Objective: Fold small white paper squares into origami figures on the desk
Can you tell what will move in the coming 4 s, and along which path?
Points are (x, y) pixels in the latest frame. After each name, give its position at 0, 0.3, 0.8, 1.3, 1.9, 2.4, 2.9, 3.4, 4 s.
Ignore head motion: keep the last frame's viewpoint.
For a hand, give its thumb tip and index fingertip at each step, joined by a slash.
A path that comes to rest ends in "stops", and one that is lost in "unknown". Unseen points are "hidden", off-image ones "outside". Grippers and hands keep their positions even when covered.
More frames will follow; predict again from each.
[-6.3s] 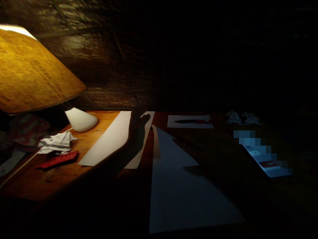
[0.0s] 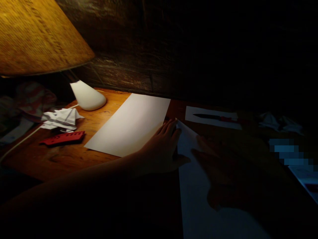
right hand: (208, 183)/(197, 157) (209, 181)/(198, 158) (210, 203)/(196, 153) unknown

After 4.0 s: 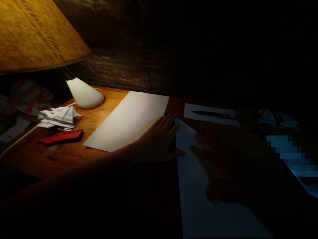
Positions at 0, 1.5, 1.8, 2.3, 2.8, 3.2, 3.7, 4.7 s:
left hand: (184, 155)/(180, 128) (184, 157)/(178, 129) (185, 157)/(179, 128) (185, 158)/(180, 125) (184, 160)/(180, 127) (190, 158)/(184, 125) (189, 163)/(187, 126) (190, 182)/(199, 141)
right hand: (207, 196)/(194, 149) (206, 194)/(193, 149) (208, 175)/(198, 156) (206, 175)/(197, 153) (207, 193)/(194, 148) (208, 193)/(194, 148) (208, 191)/(194, 147) (217, 196)/(214, 152)

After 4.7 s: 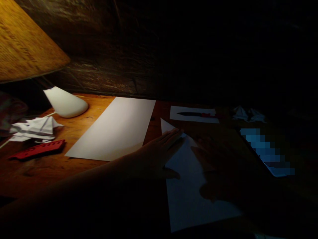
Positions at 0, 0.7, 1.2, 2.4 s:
white paper sheet with a diagonal fold: (190, 178) (197, 176) (197, 177) (196, 181)
left hand: (178, 179)/(185, 141) (178, 177)/(186, 139) (177, 176)/(186, 139) (174, 234)/(190, 178)
right hand: (203, 189)/(197, 149) (221, 196)/(221, 156) (238, 198)/(230, 165) (234, 209)/(228, 173)

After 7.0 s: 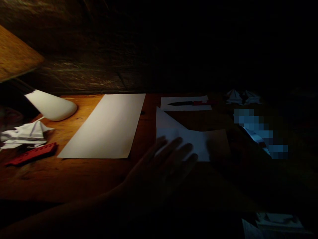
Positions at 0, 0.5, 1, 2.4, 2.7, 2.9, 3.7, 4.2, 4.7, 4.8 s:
left hand: (173, 169)/(192, 157) (187, 208)/(200, 164) (188, 206)/(202, 163) (194, 210)/(205, 161) (192, 210)/(204, 163) (192, 212)/(204, 164) (193, 211)/(201, 164) (189, 208)/(201, 163) (177, 204)/(189, 163) (173, 201)/(185, 162)

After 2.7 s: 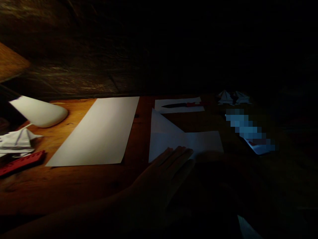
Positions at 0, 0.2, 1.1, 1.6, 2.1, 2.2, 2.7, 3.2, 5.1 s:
white paper sheet with a diagonal fold: (179, 142) (180, 142) (180, 141) (180, 142) (182, 142) (182, 142) (181, 143) (181, 143) (191, 190)
left hand: (187, 212)/(197, 164) (188, 215)/(197, 165) (188, 213)/(195, 165) (185, 211)/(195, 164) (172, 207)/(183, 165) (168, 205)/(179, 164) (151, 200)/(161, 163) (146, 194)/(156, 162) (143, 196)/(165, 150)

